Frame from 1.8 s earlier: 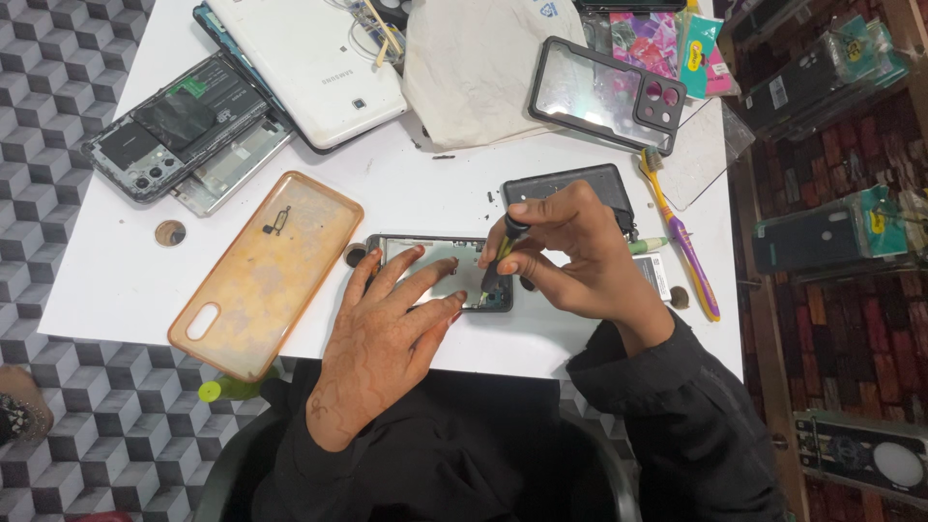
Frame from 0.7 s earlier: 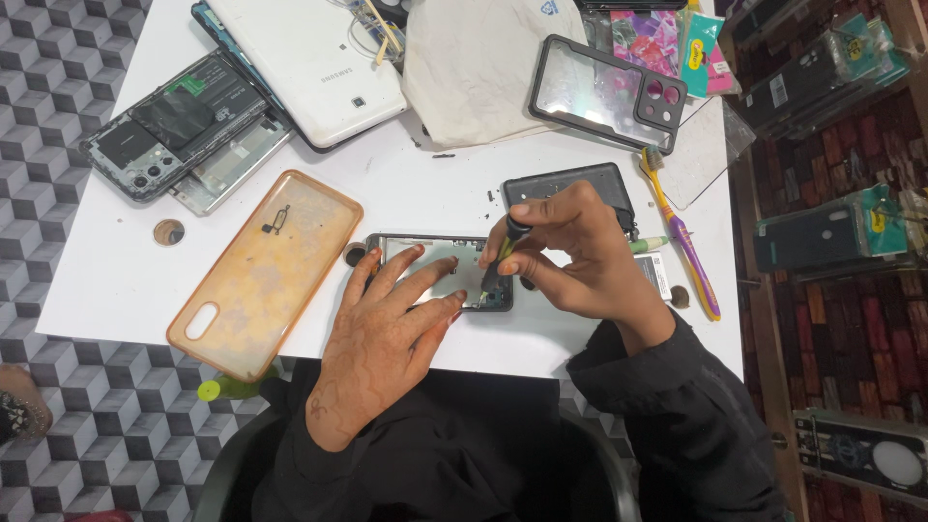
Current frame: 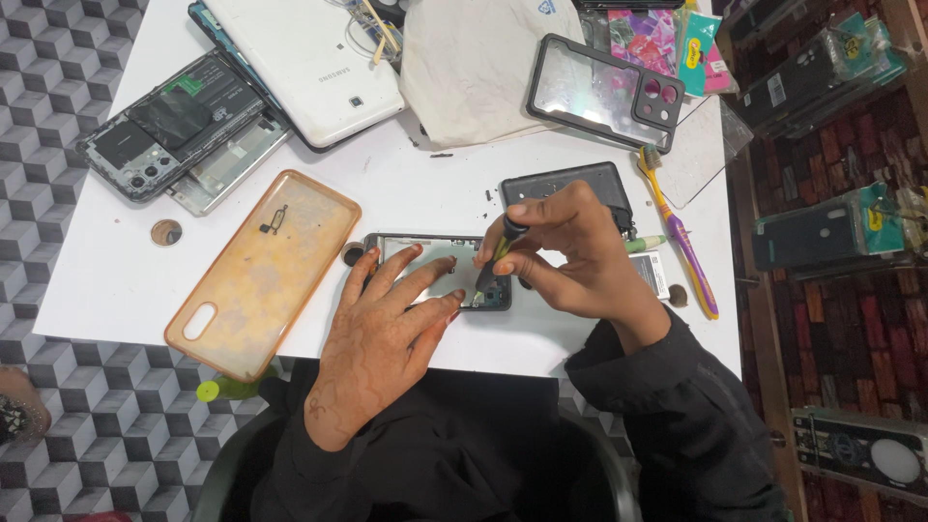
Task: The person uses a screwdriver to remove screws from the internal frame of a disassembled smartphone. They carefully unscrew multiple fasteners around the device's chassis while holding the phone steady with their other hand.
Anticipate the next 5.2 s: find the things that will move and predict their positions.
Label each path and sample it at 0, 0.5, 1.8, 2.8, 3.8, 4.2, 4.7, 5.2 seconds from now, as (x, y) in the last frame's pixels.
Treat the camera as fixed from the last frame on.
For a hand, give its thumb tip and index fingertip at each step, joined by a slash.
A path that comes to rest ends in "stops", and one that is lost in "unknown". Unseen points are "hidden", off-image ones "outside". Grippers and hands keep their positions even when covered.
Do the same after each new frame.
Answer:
green and black screwdriver: (499, 254) (500, 254) (504, 251) (540, 199) (556, 220) (506, 292) (487, 291) (502, 224)
smartphone chassis with silver plate: (438, 273) (437, 271) (438, 272) (436, 272) (434, 253) (425, 242) (425, 246) (435, 257)
left hand: (447, 318)/(458, 300) (447, 319)/(458, 301) (447, 319)/(459, 300) (450, 320)/(456, 298) (457, 292)/(443, 252) (451, 282)/(438, 242) (449, 289)/(439, 250) (459, 315)/(442, 268)
right hand: (501, 263)/(515, 220) (499, 262)/(516, 216) (504, 262)/(522, 216) (533, 209)/(526, 160) (505, 258)/(522, 244) (512, 301)/(478, 295) (497, 292)/(474, 282) (502, 237)/(487, 213)

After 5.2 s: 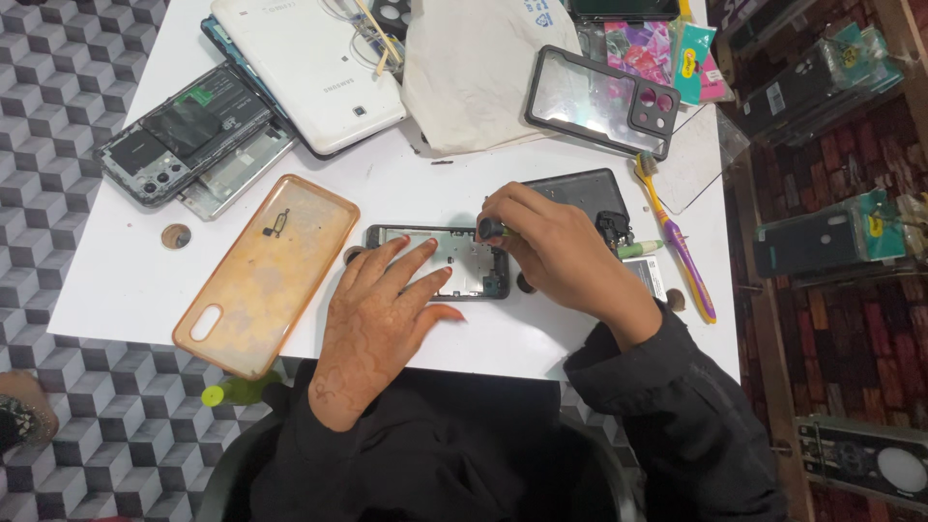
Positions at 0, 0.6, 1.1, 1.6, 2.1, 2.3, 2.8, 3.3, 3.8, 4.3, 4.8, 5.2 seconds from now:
green and black screwdriver: (503, 231) (529, 213) (535, 207) (548, 194) (552, 190) (549, 186) (546, 189) (549, 186) (546, 186) (532, 201) (521, 219) (508, 238)
left hand: (460, 320)/(444, 273) (468, 319)/(452, 263) (457, 287)/(438, 233) (455, 298)/(445, 243) stops
right hand: (503, 243)/(488, 220) (498, 225)/(506, 201) (501, 213)/(520, 192) (520, 197)/(538, 183) (518, 198)/(534, 184) (522, 202)/(524, 194) (521, 202)/(521, 199) (514, 196)/(522, 196) (513, 194)/(518, 197) (500, 216)/(501, 214) (492, 236)/(497, 229) (484, 258)/(487, 245)

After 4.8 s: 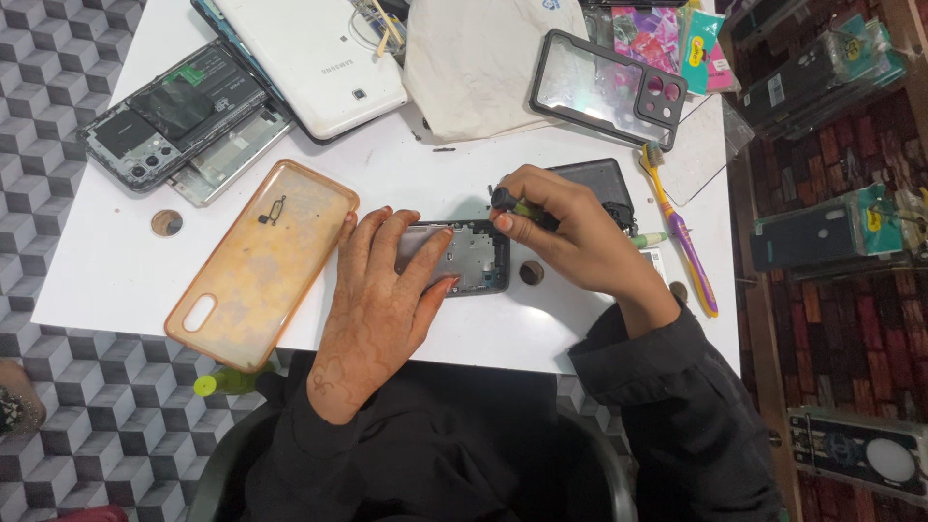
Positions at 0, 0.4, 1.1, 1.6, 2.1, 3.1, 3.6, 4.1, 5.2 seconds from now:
green and black screwdriver: (522, 209) (509, 229) (521, 217) (509, 228) (504, 253) (498, 261) (485, 275) (500, 297) (498, 302)
smartphone chassis with silver plate: (435, 258) (435, 259) (439, 270) (438, 270) (439, 269) (437, 270) (432, 270) (434, 278) (433, 282)
left hand: (451, 287)/(445, 233) (447, 284)/(443, 233) (382, 260)/(388, 213) (340, 274)/(344, 241) (352, 276)/(365, 242) (387, 278)/(403, 250) (437, 302)/(437, 268) (444, 309)/(442, 277) (445, 316)/(443, 280)
right hand: (492, 226)/(498, 219) (484, 249)/(487, 235) (491, 236)/(498, 230) (486, 248)/(491, 241) (479, 280)/(474, 261) (478, 288)/(468, 269) (477, 294)/(455, 280) (505, 307)/(471, 302) (499, 319)/(475, 309)

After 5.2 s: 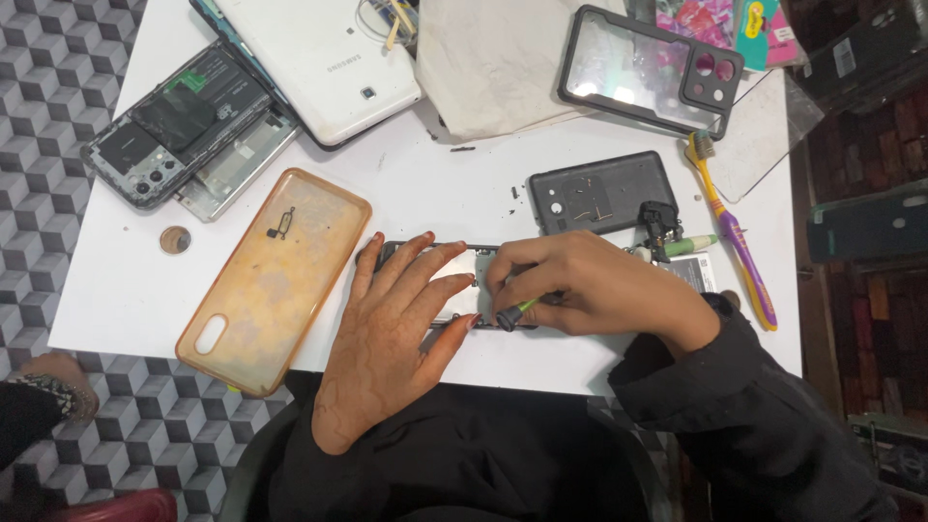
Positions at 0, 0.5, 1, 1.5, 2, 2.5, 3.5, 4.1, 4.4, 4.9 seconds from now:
green and black screwdriver: (525, 306) (528, 310) (528, 306) (525, 294) (526, 294) (525, 293) (524, 289) (525, 287) (524, 288) (591, 234)
right hand: (527, 323)/(500, 313) (533, 323)/(500, 318) (530, 320)/(499, 312) (509, 320)/(485, 299) (519, 321)/(485, 298) (512, 324)/(485, 300) (502, 321)/(487, 296) (503, 320)/(488, 296) (501, 321)/(487, 295) (611, 219)/(559, 239)

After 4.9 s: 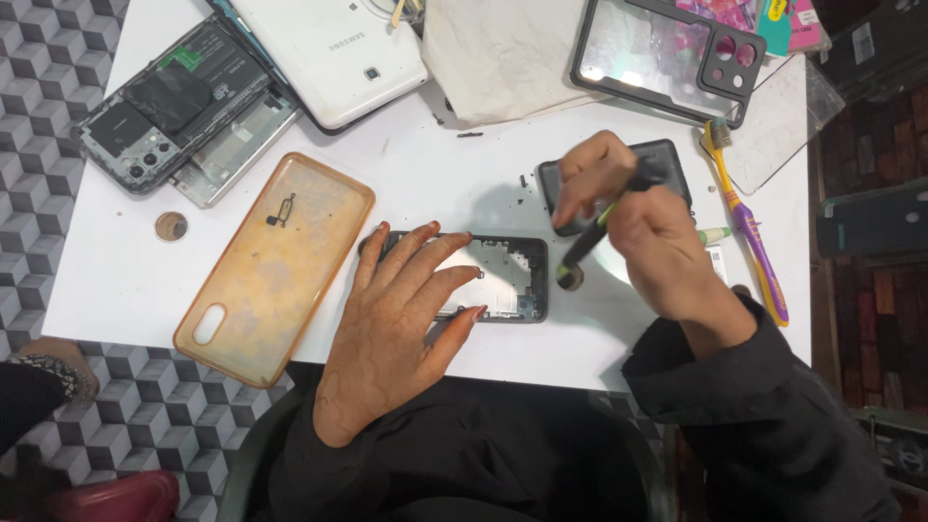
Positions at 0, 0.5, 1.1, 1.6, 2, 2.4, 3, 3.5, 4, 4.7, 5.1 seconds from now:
green and black screwdriver: (600, 225) (545, 218) (533, 234) (535, 232) (537, 229) (538, 224) (538, 224) (542, 223) (528, 258) (522, 280) (523, 287)
right hand: (623, 210)/(567, 230) (542, 221)/(573, 129) (528, 249)/(566, 178) (528, 248)/(568, 175) (528, 240)/(569, 168) (532, 233)/(574, 163) (530, 236)/(571, 166) (536, 234)/(575, 162) (514, 292)/(503, 262) (518, 300)/(512, 284) (529, 310)/(511, 290)

